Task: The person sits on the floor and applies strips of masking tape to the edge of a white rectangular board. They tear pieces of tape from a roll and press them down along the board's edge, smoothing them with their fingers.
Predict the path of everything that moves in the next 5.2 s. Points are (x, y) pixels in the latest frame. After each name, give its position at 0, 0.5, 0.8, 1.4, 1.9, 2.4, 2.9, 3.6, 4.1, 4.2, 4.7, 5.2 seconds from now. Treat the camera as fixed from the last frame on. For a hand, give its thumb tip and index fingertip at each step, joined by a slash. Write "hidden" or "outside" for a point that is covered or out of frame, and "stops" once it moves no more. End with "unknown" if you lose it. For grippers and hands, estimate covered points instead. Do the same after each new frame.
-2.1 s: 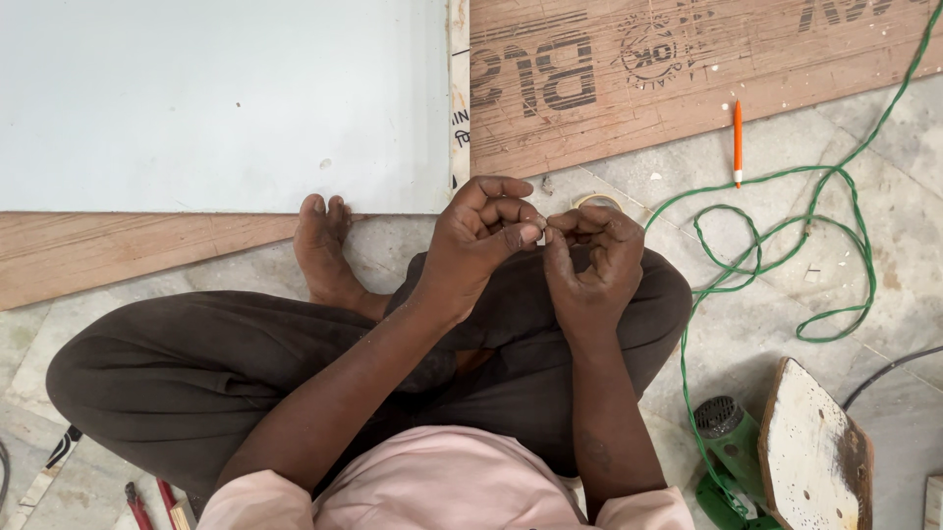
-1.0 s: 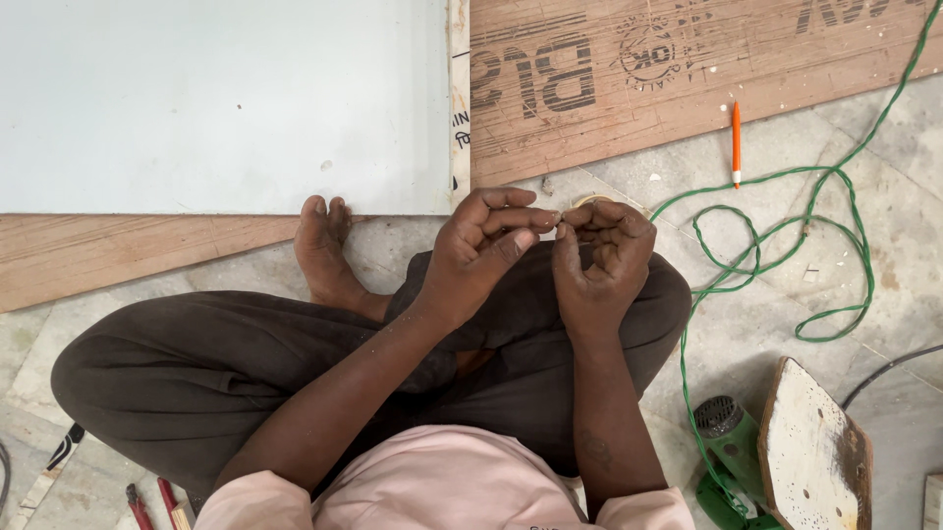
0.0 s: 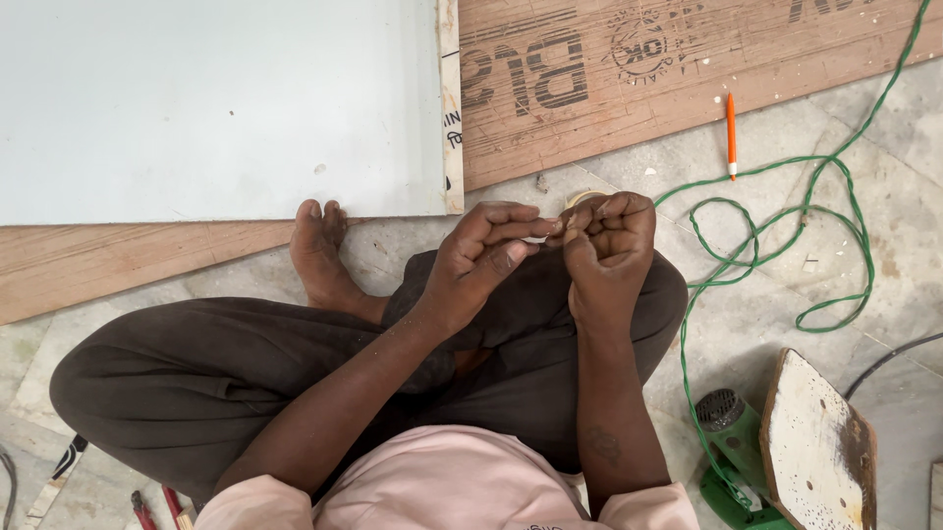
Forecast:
left hand: (519, 245)/(531, 215) (527, 252)/(532, 215) (527, 252)/(535, 218) (528, 226)/(524, 198) (524, 222)/(525, 200) (526, 215)/(531, 200) (528, 216)/(534, 199) (530, 235)/(536, 198) (528, 239)/(543, 205) (526, 235)/(541, 204) (520, 230)/(535, 200) (536, 244)/(546, 207)
right hand: (570, 231)/(604, 212) (557, 225)/(596, 207) (558, 232)/(595, 213) (558, 220)/(589, 203) (558, 220)/(566, 203) (549, 222)/(561, 200) (557, 217)/(569, 194) (554, 221)/(574, 213) (572, 223)/(594, 208) (576, 225)/(596, 206) (592, 224)/(596, 207) (570, 213)/(595, 195)

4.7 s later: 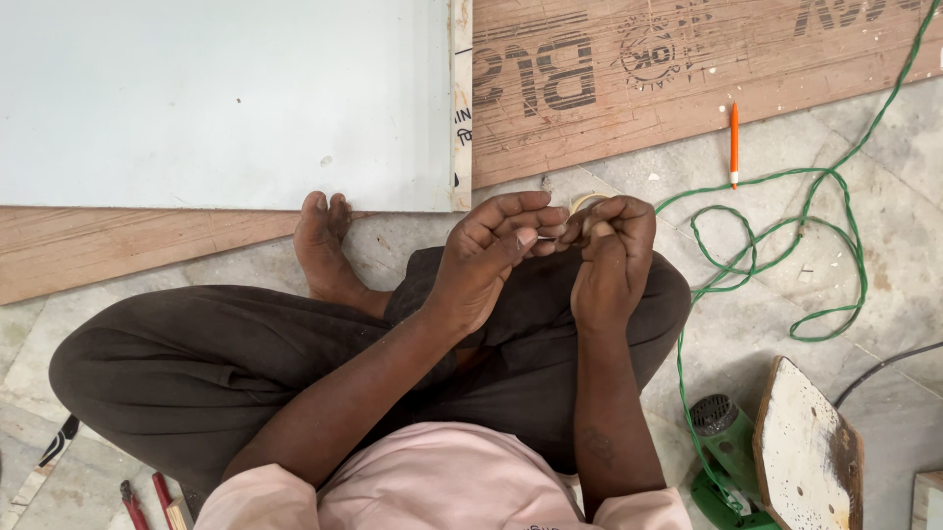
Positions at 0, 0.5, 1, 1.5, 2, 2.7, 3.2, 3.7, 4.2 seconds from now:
left hand: (528, 230)/(542, 201) (543, 244)/(553, 208) (536, 228)/(538, 207) (581, 227)/(575, 168) (392, 173)/(449, 140) (106, 439)/(88, 445) (100, 345)/(93, 339) (446, 249)/(444, 204) (639, 256)/(618, 264)
right hand: (599, 227)/(603, 209) (577, 214)/(603, 198) (599, 199)/(615, 186) (578, 182)/(590, 146) (343, 306)/(331, 223) (346, 218)/(361, 230) (466, 153)/(476, 162) (588, 306)/(607, 269) (638, 268)/(648, 253)

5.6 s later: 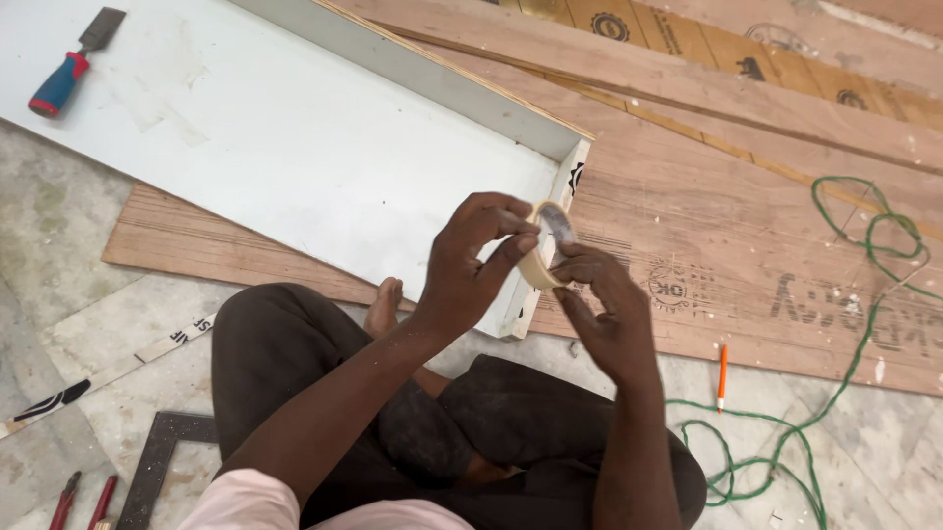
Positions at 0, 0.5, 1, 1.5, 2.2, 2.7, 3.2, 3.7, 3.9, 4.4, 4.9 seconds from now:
roll of masking tape: (547, 246) (541, 261) (588, 208) (588, 150) (581, 178) (572, 186) (570, 189) (584, 174) stops
left hand: (532, 239)/(530, 232) (529, 228)/(522, 212) (563, 176)/(562, 173) (556, 120)/(550, 127) (540, 131)/(531, 138) (542, 125)/(537, 130) (540, 131)/(537, 134) (536, 131)/(532, 137) stops
right hand: (552, 295)/(559, 276) (545, 284)/(547, 274) (583, 202)/(588, 199) (584, 131)/(590, 121) (570, 147)/(567, 144) (570, 148)/(563, 136) (567, 150)/(563, 140) (574, 139)/(575, 143) stops

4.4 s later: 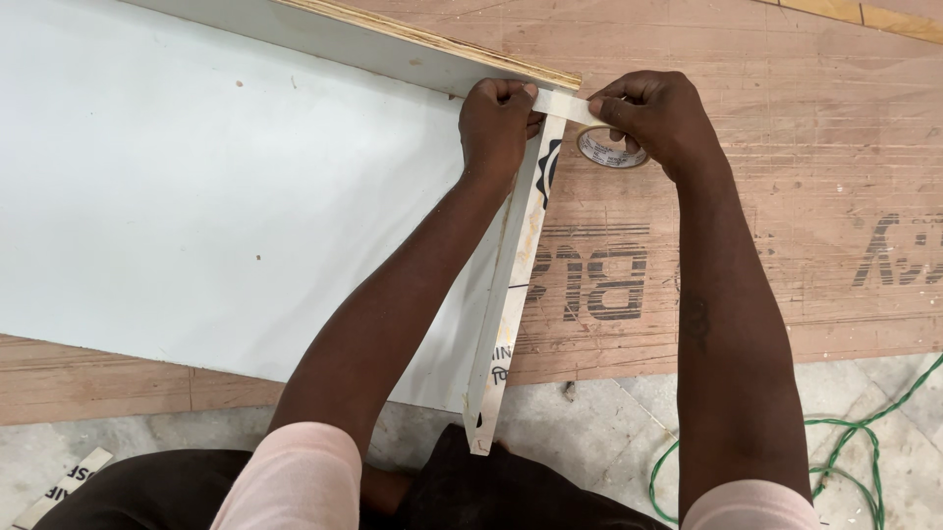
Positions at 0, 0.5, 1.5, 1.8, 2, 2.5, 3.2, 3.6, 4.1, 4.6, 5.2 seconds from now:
roll of masking tape: (613, 144) (610, 148) (591, 154) (587, 156) (588, 156) (584, 155) (597, 157) (602, 154) (591, 157) (583, 149) (591, 133)
left hand: (530, 84)/(528, 90) (528, 89)/(527, 95) (536, 95)/(531, 104) (538, 96)/(536, 105) (540, 96)/(542, 104) (544, 101)/(547, 97) (537, 104)/(539, 104) (584, 124)/(565, 99) (584, 104)/(541, 88) (557, 79)/(525, 69) (541, 81)/(523, 76)
right hand: (595, 105)/(596, 105) (595, 108)/(595, 109) (576, 109)/(579, 112) (573, 106)/(575, 114) (575, 107)/(576, 115) (570, 104)/(571, 118) (578, 109)/(577, 119) (584, 110)/(587, 117) (576, 102)/(573, 116) (573, 96)/(560, 96) (605, 88)/(604, 94)

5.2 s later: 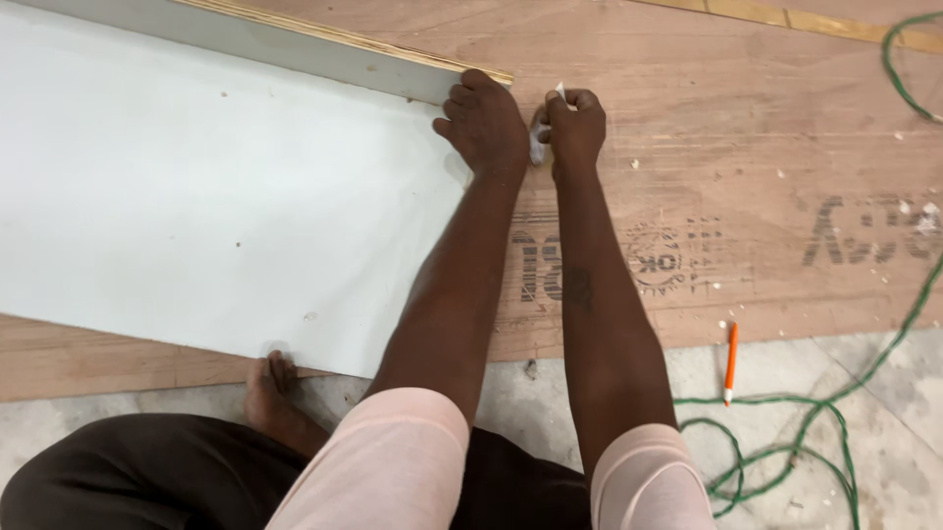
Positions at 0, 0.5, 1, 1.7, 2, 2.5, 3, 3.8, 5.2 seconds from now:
roll of masking tape: (542, 135) (515, 138) (537, 144) (530, 162) (533, 153) (558, 181) (563, 125) (560, 126) (547, 140)
left hand: (494, 95)/(477, 91) (469, 83)/(501, 107) (506, 117)/(496, 103) (481, 121)/(491, 106) (483, 147)/(496, 109) (531, 144)/(522, 119) (534, 69)/(523, 74) (491, 79)/(483, 83) (488, 98)/(477, 103)
right hand: (547, 96)/(548, 102) (521, 127)/(534, 103) (546, 136)/(562, 106) (537, 144)/(546, 122) (537, 151)/(547, 123) (558, 179)/(549, 139) (556, 98)/(557, 68) (544, 96)/(543, 96) (526, 106)/(529, 109)

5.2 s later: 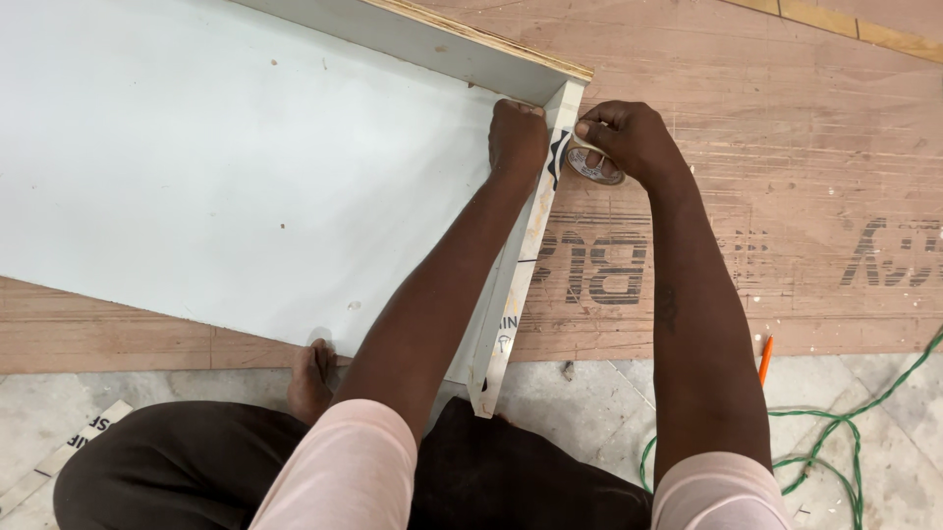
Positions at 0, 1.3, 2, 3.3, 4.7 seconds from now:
roll of masking tape: (595, 163) (588, 169) (592, 171) (595, 173) (572, 189)
left hand: (539, 112)/(526, 114) (554, 112)/(531, 119) (572, 121)/(554, 101) (550, 121)/(543, 108) (530, 146)/(531, 186)
right hand: (581, 128)/(581, 129) (572, 133)/(572, 134) (577, 131)/(571, 136) (614, 141)/(625, 137) (589, 166)/(591, 155)

